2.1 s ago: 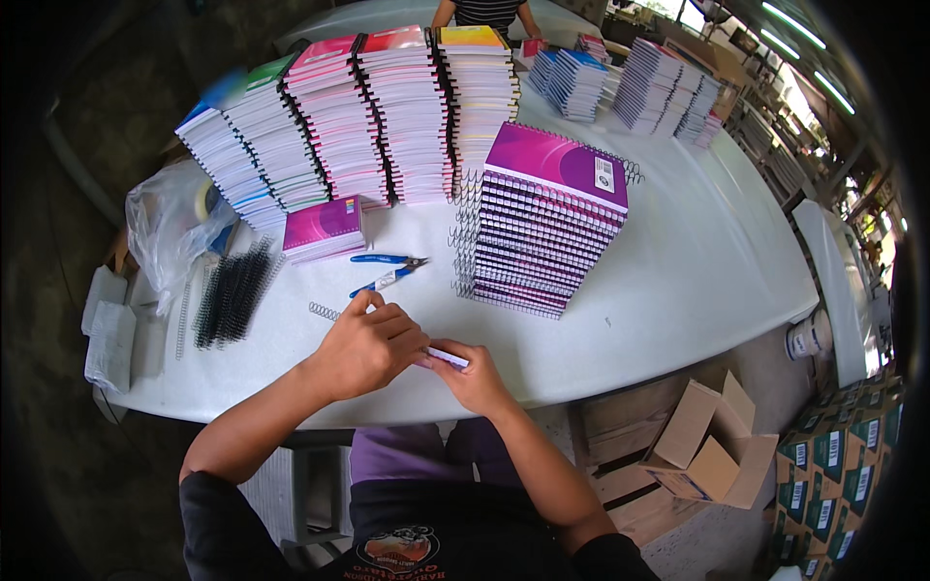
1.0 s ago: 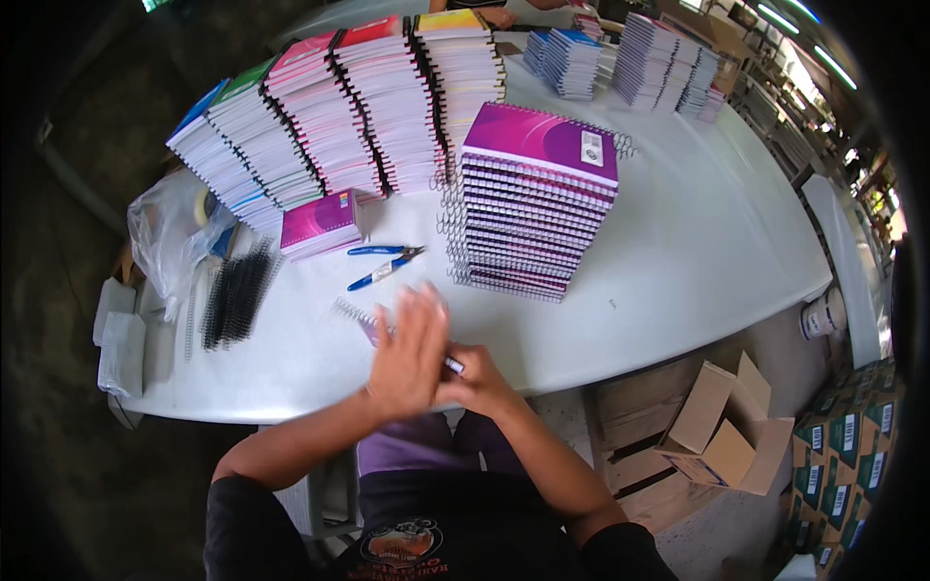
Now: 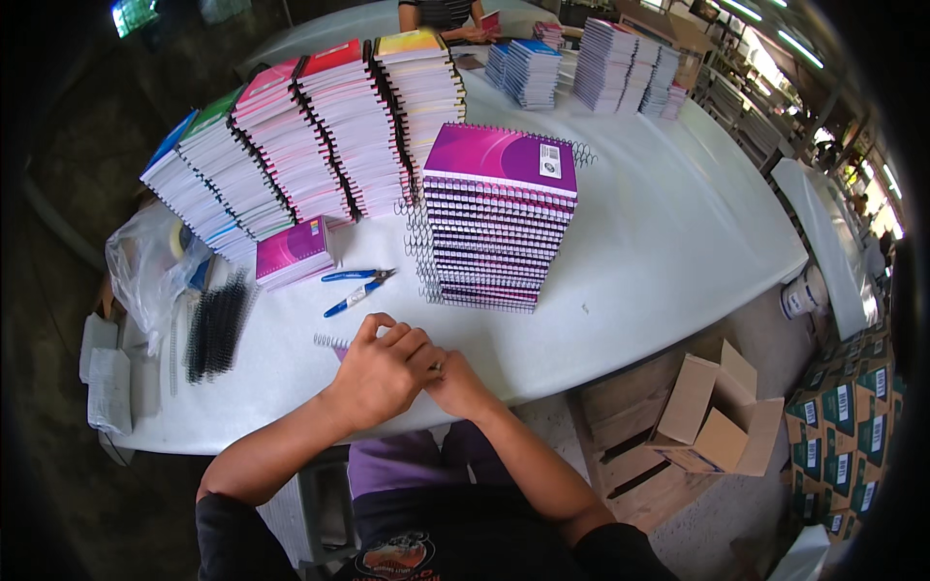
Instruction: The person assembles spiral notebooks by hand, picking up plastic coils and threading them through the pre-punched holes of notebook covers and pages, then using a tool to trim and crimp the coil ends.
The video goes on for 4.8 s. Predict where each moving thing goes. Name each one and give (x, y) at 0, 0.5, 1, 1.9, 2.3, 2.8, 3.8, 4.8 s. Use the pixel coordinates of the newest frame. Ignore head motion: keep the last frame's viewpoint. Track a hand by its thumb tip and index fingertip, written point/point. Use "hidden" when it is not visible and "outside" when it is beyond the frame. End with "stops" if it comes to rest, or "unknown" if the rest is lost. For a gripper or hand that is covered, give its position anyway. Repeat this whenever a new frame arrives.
purple notebook: (389, 363) (459, 333) (502, 158) stops
purple notebook: (292, 245) (292, 245) (292, 245) (312, 255) (400, 334) (410, 340) (415, 346) (418, 332)
black spiral coil: (378, 353) (452, 316) (504, 127) (511, 128) stops
black spiral coil: hidden hidden hidden hidden hidden hidden (243, 309) (336, 337)
left hand: (426, 373)/(430, 362) (402, 341)/(397, 311) (420, 150)/(417, 157) (308, 291)/(310, 283) (364, 351)/(369, 327) (383, 363)/(373, 342) (240, 329)/(232, 327) (349, 328)/(351, 343)
right hand: (416, 377)/(408, 368) (484, 336)/(514, 300) (579, 181)/(593, 156) (389, 370)/(387, 320) (421, 336)/(412, 323) (421, 348)/(412, 329) (429, 352)/(415, 335) (433, 338)/(422, 318)

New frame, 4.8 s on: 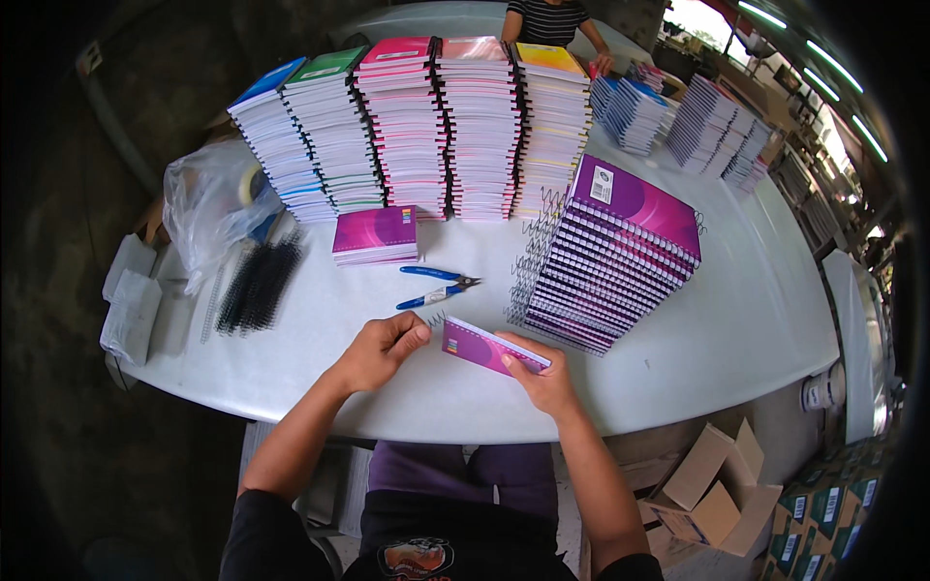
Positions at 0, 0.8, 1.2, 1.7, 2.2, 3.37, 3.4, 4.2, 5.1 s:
purple notebook: (493, 349) (506, 350) (519, 355) (517, 358) (503, 350) (494, 355) (495, 354) (519, 377) (498, 409)
black spiral coil: (408, 333) (401, 322) (370, 305) (351, 351) (382, 329) (402, 306) (402, 305) (392, 324) (387, 343)
left hand: (427, 328)/(421, 343) (419, 303)/(411, 333) (364, 344)/(388, 327) (391, 358)/(390, 355) (402, 326)/(402, 330) (439, 333)/(442, 312) (440, 332)/(441, 311) (417, 351)/(426, 326) (425, 467)/(422, 406)
right hand: (504, 357)/(498, 335) (495, 359)/(488, 337) (491, 358)/(482, 333) (489, 357)/(481, 331) (498, 356)/(490, 336) (494, 361)/(488, 340) (493, 362)/(487, 340) (479, 368)/(467, 344) (459, 404)/(455, 371)

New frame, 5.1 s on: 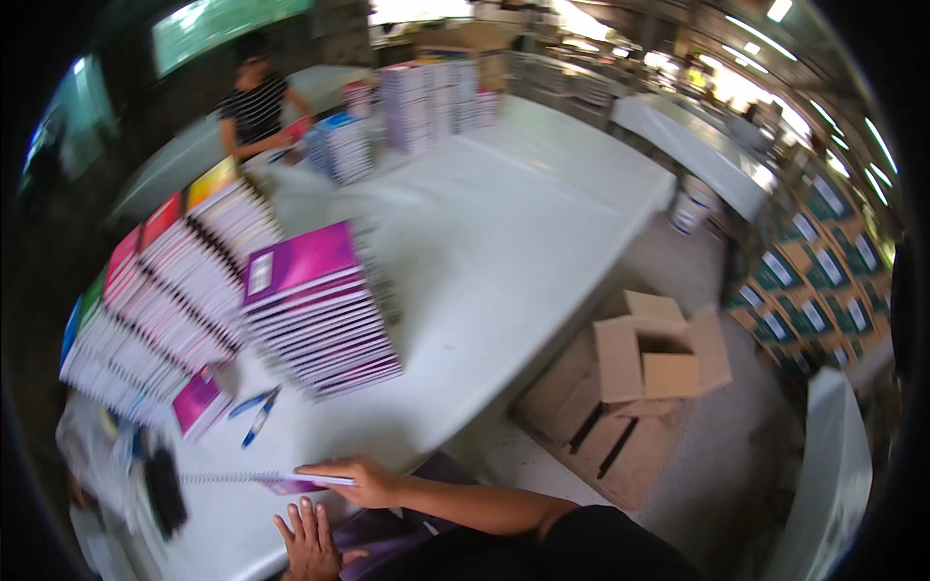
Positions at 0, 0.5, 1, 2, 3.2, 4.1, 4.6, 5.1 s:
purple notebook: (302, 484) (322, 502) (329, 509) (317, 478) (249, 183) (300, 259) stops
purple notebook: (195, 399) (195, 399) (195, 399) (195, 399) (195, 399) (205, 386) (249, 439) (292, 443)
black spiral coil: (241, 478) (270, 495) (283, 512) (295, 485) (240, 163) (306, 230) stops
left hand: (359, 545)/(316, 504) (373, 543)/(309, 496) (356, 518)/(285, 484) (329, 479)/(323, 468) (262, 240)/(247, 210) (202, 393)/(189, 367) (228, 456)/(237, 448) (280, 460)/(270, 448)
right hand: (325, 487)/(297, 468) (337, 499)/(301, 494) (341, 509)/(310, 499) (326, 483)/(315, 469) (355, 251)/(390, 203) (393, 340)/(397, 322) (270, 455)/(244, 433) (301, 447)/(284, 432)

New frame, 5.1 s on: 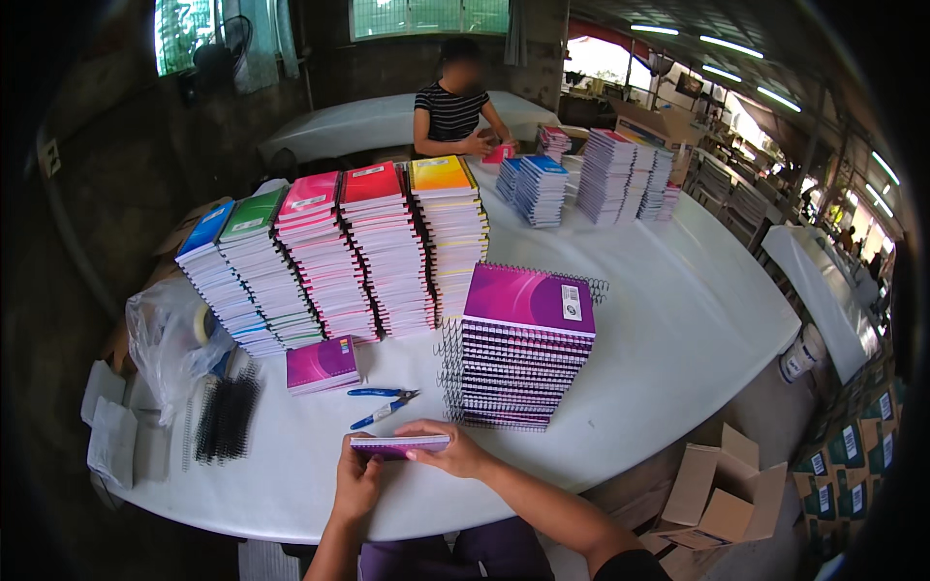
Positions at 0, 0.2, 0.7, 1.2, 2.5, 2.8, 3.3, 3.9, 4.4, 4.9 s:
black spiral coil: hidden hidden hidden (242, 405) (330, 452) (329, 469) (336, 464) (323, 448) (318, 442) (334, 438)
left hand: (377, 455)/(374, 440) (365, 455)/(360, 440) (266, 424)/(252, 424) (253, 410)/(240, 416) (345, 426)/(351, 456) (339, 428)/(348, 456) (337, 472)/(343, 454) (340, 427)/(343, 457) (347, 436)/(341, 436) (358, 446)/(355, 429)

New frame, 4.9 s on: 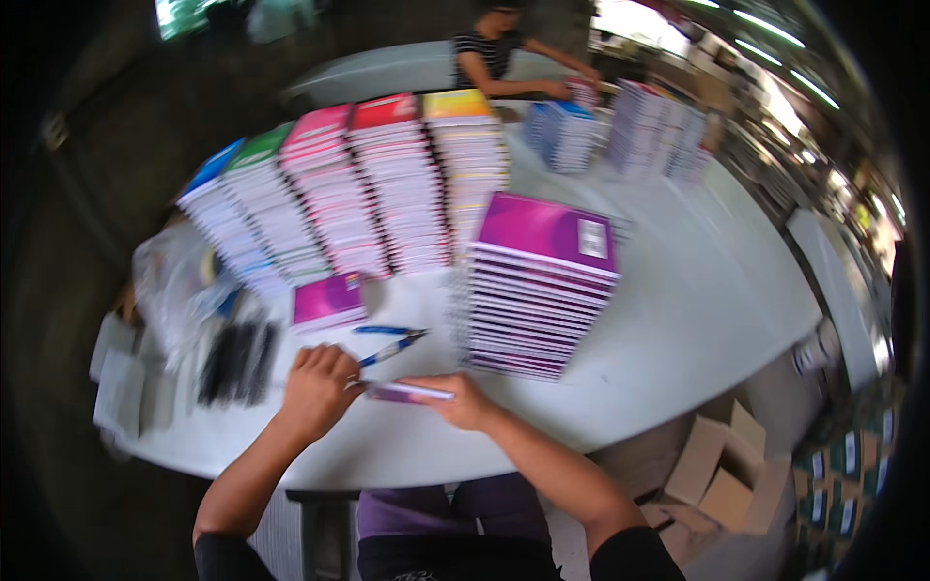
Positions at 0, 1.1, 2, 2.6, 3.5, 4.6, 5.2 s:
purple notebook: (407, 394) (371, 412) (373, 412) (376, 414) (394, 459) (387, 429) (452, 412)
black spiral coil: (331, 381) (302, 393) (307, 400) (306, 405) (351, 440) (379, 424) (458, 384)
left hand: (357, 389)/(353, 371) (336, 408)/(329, 392) (344, 411)/(339, 403) (351, 409)/(333, 373) (413, 510)/(373, 453) (424, 441)/(434, 426) (438, 407)/(382, 340)
right hand: (413, 400)/(398, 381) (385, 420)/(367, 399) (387, 422)/(367, 403) (387, 420)/(368, 402) (406, 460)/(382, 436) (414, 441)/(404, 423) (470, 418)/(476, 389)

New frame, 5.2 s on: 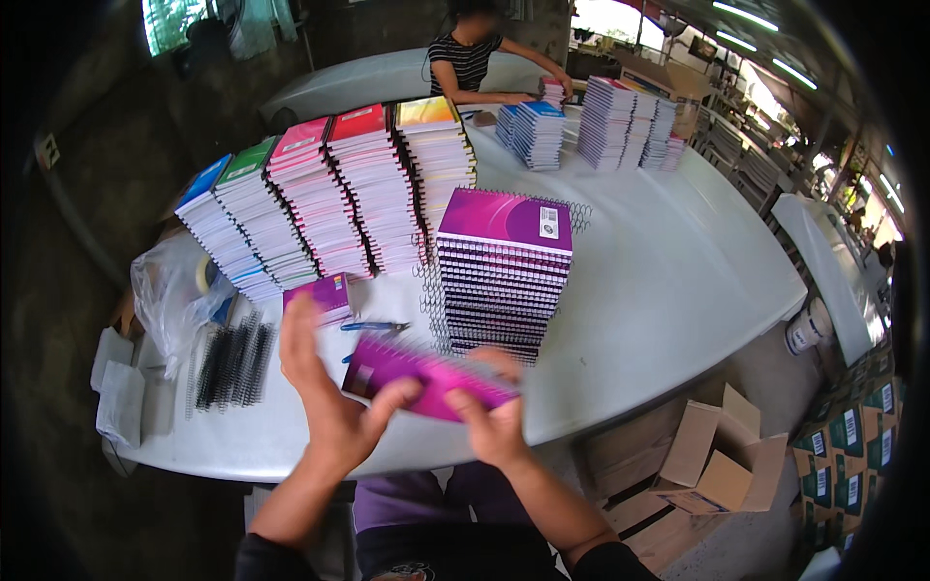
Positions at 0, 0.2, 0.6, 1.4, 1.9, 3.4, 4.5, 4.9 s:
purple notebook: (429, 382) (488, 269) (503, 215) stops
purple notebook: (320, 295) (320, 295) (320, 295) (303, 304) (378, 375) (397, 381) stops
black spiral coil: (433, 356) (484, 254) (509, 191) stops
black spiral coil: hidden hidden hidden hidden hidden (257, 364) (325, 407) (320, 400)
left hand: (418, 381)/(364, 318) (438, 277)/(322, 213) (453, 232)/(445, 206) (312, 323)/(307, 304) (337, 379)/(337, 358) (242, 366)/(238, 361) (322, 370)/(337, 398) (304, 407)/(319, 378)
right hand: (449, 392)/(454, 365) (520, 310)/(529, 280) (555, 252)/(554, 205) (492, 367)/(496, 331) (397, 377)/(385, 361) (407, 383)/(395, 367) stops

